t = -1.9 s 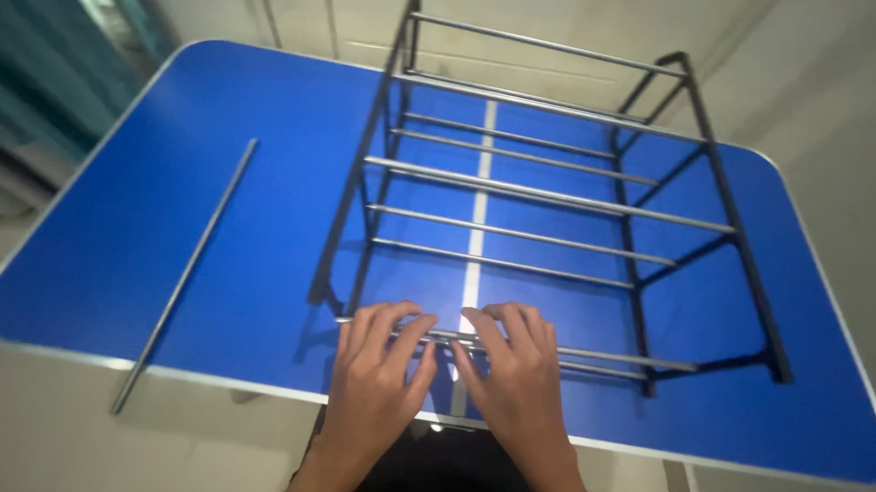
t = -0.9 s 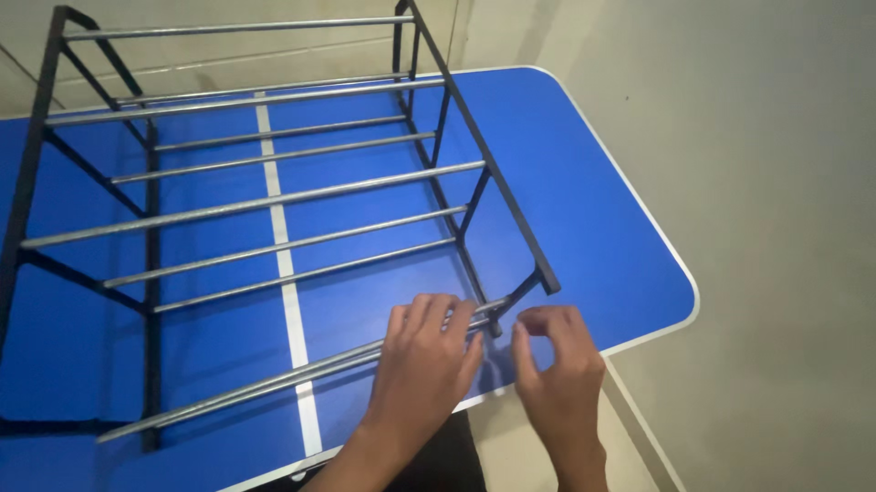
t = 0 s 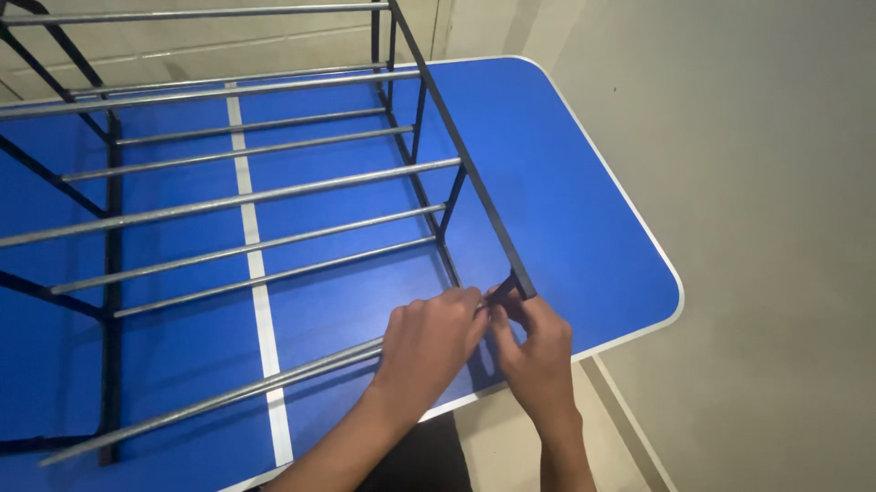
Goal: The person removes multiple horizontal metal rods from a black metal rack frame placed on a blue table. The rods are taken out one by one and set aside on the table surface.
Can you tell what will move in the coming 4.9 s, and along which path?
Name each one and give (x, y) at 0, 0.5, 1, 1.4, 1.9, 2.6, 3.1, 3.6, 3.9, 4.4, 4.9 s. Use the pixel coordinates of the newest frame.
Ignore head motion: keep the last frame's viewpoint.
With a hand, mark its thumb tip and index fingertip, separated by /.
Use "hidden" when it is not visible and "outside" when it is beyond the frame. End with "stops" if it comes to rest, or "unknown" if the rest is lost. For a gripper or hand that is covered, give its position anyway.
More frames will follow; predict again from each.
silver metal rod: (270, 383) (267, 388) (231, 427) (201, 453) outside outside outside outside outside outside outside
left hand: (487, 314)/(470, 312) (480, 324)/(460, 320) (447, 348)/(428, 349) (365, 386)/(346, 385) (256, 454)/(241, 449) outside outside outside outside outside outside
right hand: (496, 307)/(495, 292) (496, 308)/(494, 294) (458, 336)/(452, 330) (408, 358)/(403, 344) (308, 420)/(302, 406) outside outside outside outside outside outside

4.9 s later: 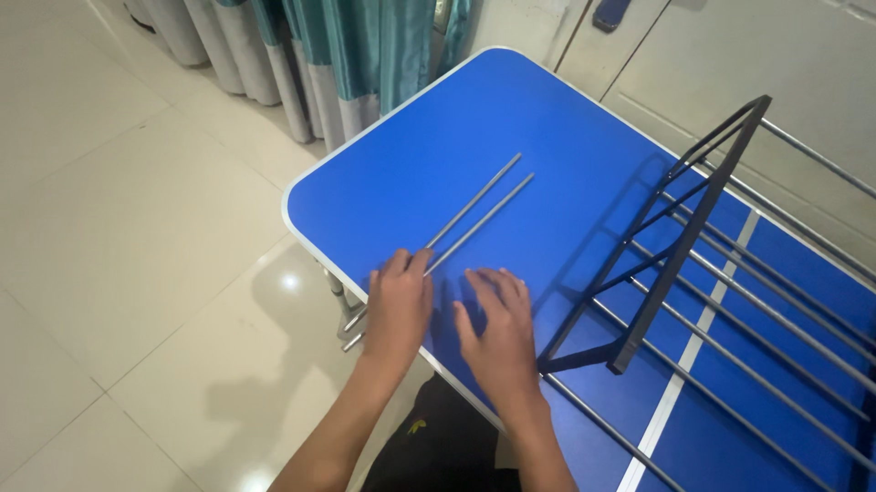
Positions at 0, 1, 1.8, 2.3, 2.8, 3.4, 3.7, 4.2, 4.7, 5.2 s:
silver metal rod: (635, 451) (635, 451) (635, 451) (635, 451) (635, 451) (674, 469) (676, 469) (676, 473) stops
left hand: (426, 278)/(429, 251) (429, 275)/(428, 254) (433, 285)/(426, 261) (462, 337)/(461, 309) (535, 373)/(532, 343) (553, 370)/(556, 339) (553, 367)/(559, 338) (552, 366)/(554, 339) (548, 369)/(554, 341) (553, 381)/(544, 354)
right hand: (459, 307)/(467, 273) (455, 306)/(464, 276) (459, 310)/(469, 278) (474, 362)/(482, 330) (568, 385)/(575, 366) (561, 366)/(566, 354) (561, 361)/(566, 355) (558, 364)/(567, 361) (556, 375)/(562, 363) (575, 391)/(583, 370)

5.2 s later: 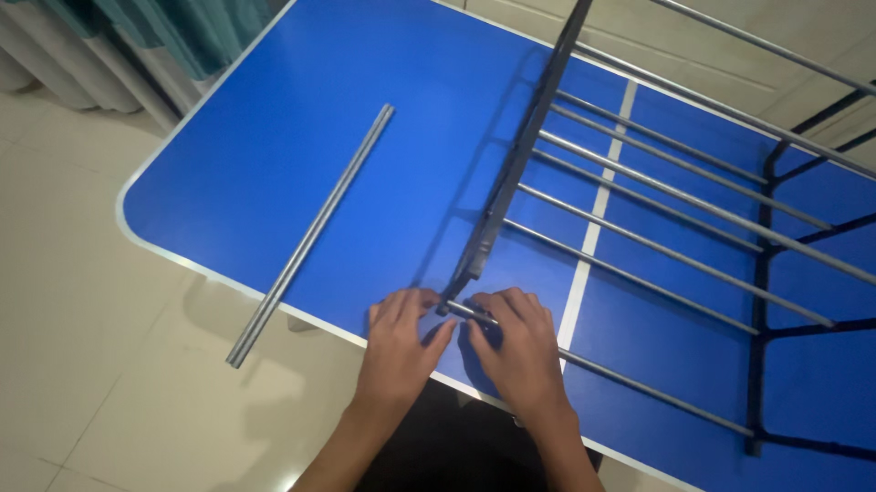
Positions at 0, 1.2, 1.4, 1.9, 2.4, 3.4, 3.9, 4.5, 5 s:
silver metal rod: (597, 369) (584, 347) (584, 348) (567, 342) (571, 341) (555, 358) (535, 347) (441, 323) (361, 351)
left hand: (450, 323)/(435, 299) (674, 395)/(676, 378) (718, 420)/(720, 403) (757, 432)/(765, 420) (760, 433)/(760, 421) (745, 441)/(736, 428) (678, 420)/(665, 413) (567, 383)/(568, 376) (453, 382)/(462, 363)
right hand: (472, 326)/(475, 303) (662, 405)/(685, 379) (708, 432)/(732, 409) (773, 448)/(792, 442) (770, 449)/(785, 438) (763, 452)/(782, 463) (738, 446)/(749, 429) (625, 405)/(629, 381) (540, 389)/(537, 369)

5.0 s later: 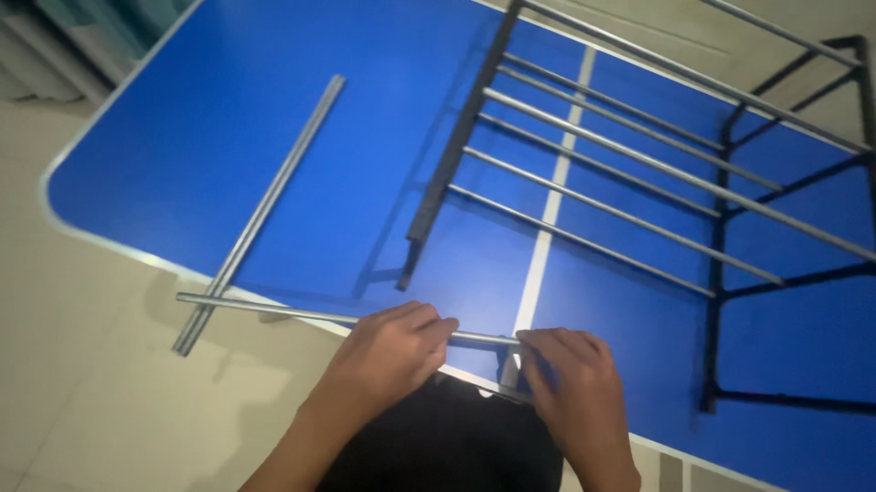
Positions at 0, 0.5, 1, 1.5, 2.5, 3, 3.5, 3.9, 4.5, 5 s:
silver metal rod: (350, 320) (301, 341) (211, 357) (195, 337) (234, 227) (248, 230) (250, 231) (254, 230) (247, 233) (244, 229)
left hand: (441, 348)/(451, 329) (342, 346)/(338, 334) (234, 362)/(225, 352) (183, 353)/(176, 334) (200, 253)/(203, 239) (222, 260)/(219, 249) (233, 271)/(228, 259) (233, 273)/(230, 257) (226, 274)/(222, 258) (238, 278)/(231, 256)
right hand: (528, 354)/(525, 336) (400, 338)/(395, 323) (266, 357)/(258, 336) (229, 324)/(216, 311) (254, 294)/(252, 247) (247, 294)/(244, 244) (245, 296)/(244, 248) (240, 298)/(244, 247) (249, 299)/(253, 245) (260, 298)/(269, 246)

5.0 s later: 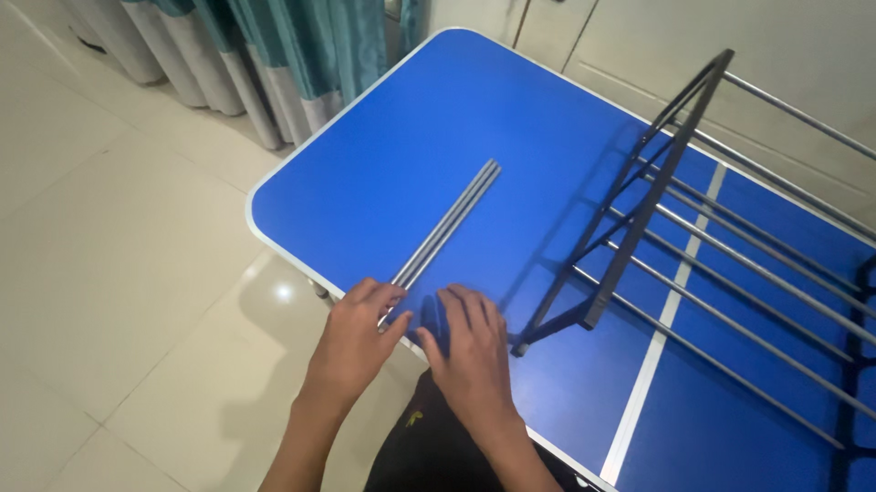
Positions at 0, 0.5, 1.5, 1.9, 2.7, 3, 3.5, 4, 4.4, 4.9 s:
silver metal rod: (773, 277) (773, 277) (773, 277) (773, 277) (797, 327) (801, 325) (804, 331) (812, 328) (810, 329) (793, 315)
left hand: (408, 314)/(404, 292) (439, 332)/(438, 309) (592, 255)/(603, 243) (675, 217)/(683, 199) (668, 228)/(685, 197) (658, 224)/(678, 190) (657, 226)/(669, 181) (655, 228)/(661, 194) (671, 241)/(673, 202) (836, 362)/(861, 311)
right hand: (421, 335)/(442, 291) (449, 348)/(471, 304) (655, 338)/(684, 310) (692, 256)/(725, 222) (671, 239)/(683, 228) (670, 236)/(686, 228) (668, 240)/(687, 235) (689, 240)/(703, 234) (700, 256)/(726, 228) (807, 324)/(863, 287)

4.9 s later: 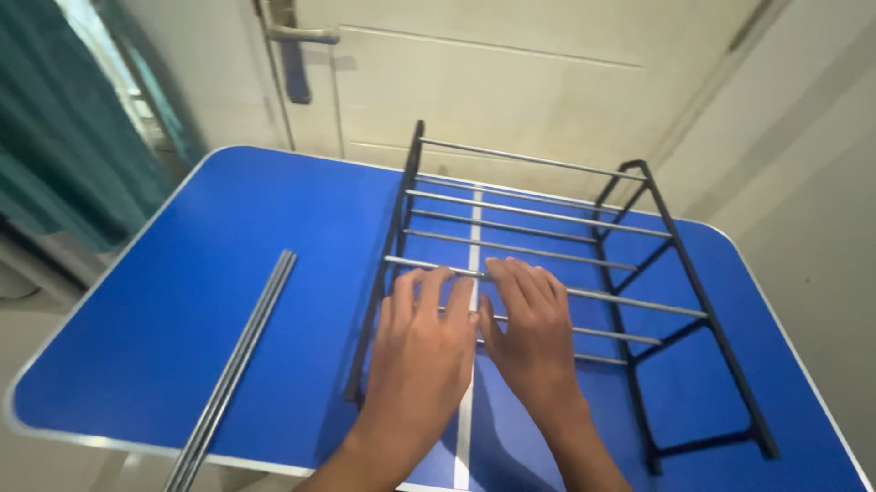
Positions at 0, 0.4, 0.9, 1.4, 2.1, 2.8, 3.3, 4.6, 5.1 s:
silver metal rod: (545, 286) (529, 280) (504, 282) (486, 287) (491, 280) (487, 279) (471, 279) (348, 373) (250, 439)
black metal rack frame: (534, 280) (534, 280) (534, 280) (534, 280) (522, 276) (514, 275) (517, 285) stops
left hand: (475, 321)/(469, 282) (568, 319)/(571, 287) (671, 335)/(673, 307) (706, 331)/(704, 315) (705, 351)/(706, 342) (705, 360)/(686, 342) (657, 356)/(664, 351) (437, 373)/(431, 365) (328, 421)/(318, 409)
right hand: (484, 299)/(489, 262) (576, 317)/(594, 280) (725, 347)/(753, 314) (742, 346)/(748, 314) (734, 370)/(740, 344) (730, 375)/(737, 347) (694, 368)/(697, 359) (514, 368)/(514, 348) (405, 395)/(402, 378)

